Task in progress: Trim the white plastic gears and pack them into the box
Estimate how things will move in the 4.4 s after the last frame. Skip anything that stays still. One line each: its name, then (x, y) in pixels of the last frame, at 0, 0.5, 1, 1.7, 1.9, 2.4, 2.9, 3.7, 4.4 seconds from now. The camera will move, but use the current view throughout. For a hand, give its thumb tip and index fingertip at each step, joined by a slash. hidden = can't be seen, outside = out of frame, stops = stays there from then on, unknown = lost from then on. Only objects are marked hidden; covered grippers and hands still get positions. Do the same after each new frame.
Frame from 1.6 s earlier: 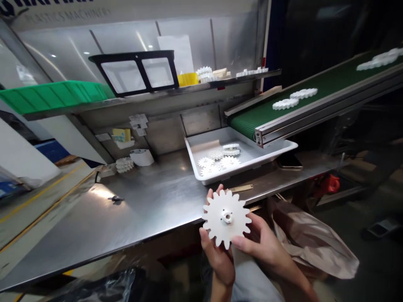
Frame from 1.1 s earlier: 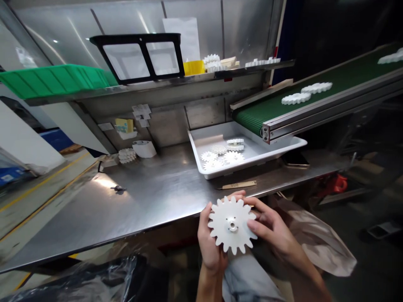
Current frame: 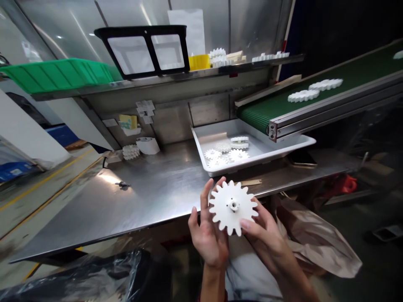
white plastic gear: (233, 207) (223, 222) (215, 226) (226, 233) (226, 230) (221, 228) (225, 227) (227, 225) (223, 221)
left hand: (190, 205)/(208, 182) (196, 203)/(217, 193) (187, 209)/(208, 195) (205, 203)/(227, 201) (204, 202)/(227, 199) (199, 202)/(220, 197) (205, 200)/(226, 197) (211, 197)/(229, 197) (211, 199)/(223, 192)
right hand: (239, 218)/(235, 199) (242, 219)/(238, 211) (231, 239)/(238, 224) (250, 237)/(251, 234) (250, 234)/(253, 233) (254, 223)/(252, 220) (253, 232)/(247, 229) (252, 228)/(250, 228) (259, 212)/(263, 217)

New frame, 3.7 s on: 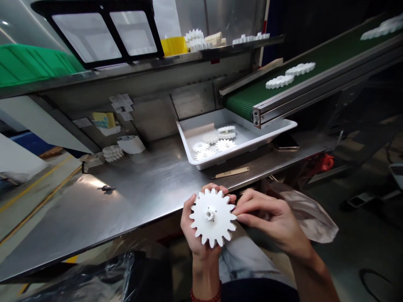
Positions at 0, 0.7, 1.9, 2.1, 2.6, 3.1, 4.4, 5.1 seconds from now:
white plastic gear: (212, 217) (211, 214) (208, 218) (206, 216) (207, 217) (208, 218) (201, 223) (206, 225)
left hand: (196, 191)/(213, 189) (197, 193)/(209, 185) (183, 200)/(201, 189) (181, 201)/(198, 187) (183, 201)/(201, 190) (180, 205)/(197, 190) (162, 227)/(188, 198) (168, 218)/(194, 197)
right hand: (236, 217)/(234, 217) (243, 200)/(248, 204) (234, 220)/(237, 223) (232, 217)/(231, 215) (234, 216)/(232, 218) (234, 217)/(235, 219) (229, 223)/(222, 221) (231, 229)/(228, 228)

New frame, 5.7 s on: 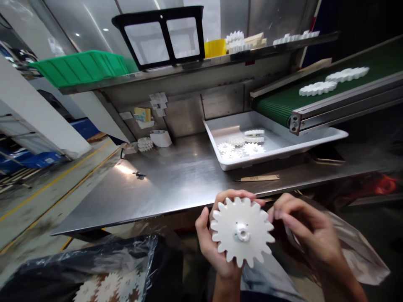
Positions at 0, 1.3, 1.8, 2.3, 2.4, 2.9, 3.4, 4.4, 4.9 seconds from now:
white plastic gear: (242, 232) hidden (271, 244) (265, 242) (250, 231) (257, 200) (252, 201) (260, 223) (265, 222)
trimming knife with tan handle: (259, 178) (259, 178) (259, 178) (259, 178) (259, 178) (259, 178) (268, 175) (317, 225) (287, 209)
right hand: (281, 215)/(280, 224) (301, 222)/(305, 228) unknown

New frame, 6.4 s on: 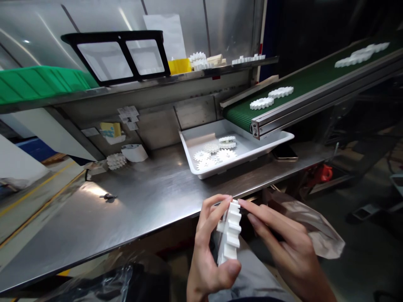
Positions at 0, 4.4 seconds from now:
white plastic gear: (202, 155) (188, 124)
trimming knife with tan handle: (247, 214) (221, 185)
right hand: (252, 222)/(239, 204) (180, 126)/(185, 114)

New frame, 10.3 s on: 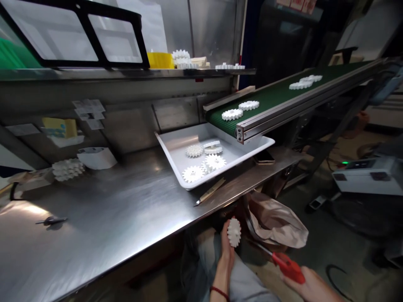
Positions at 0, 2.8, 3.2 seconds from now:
red air blow gun: (288, 267) hidden (321, 175)

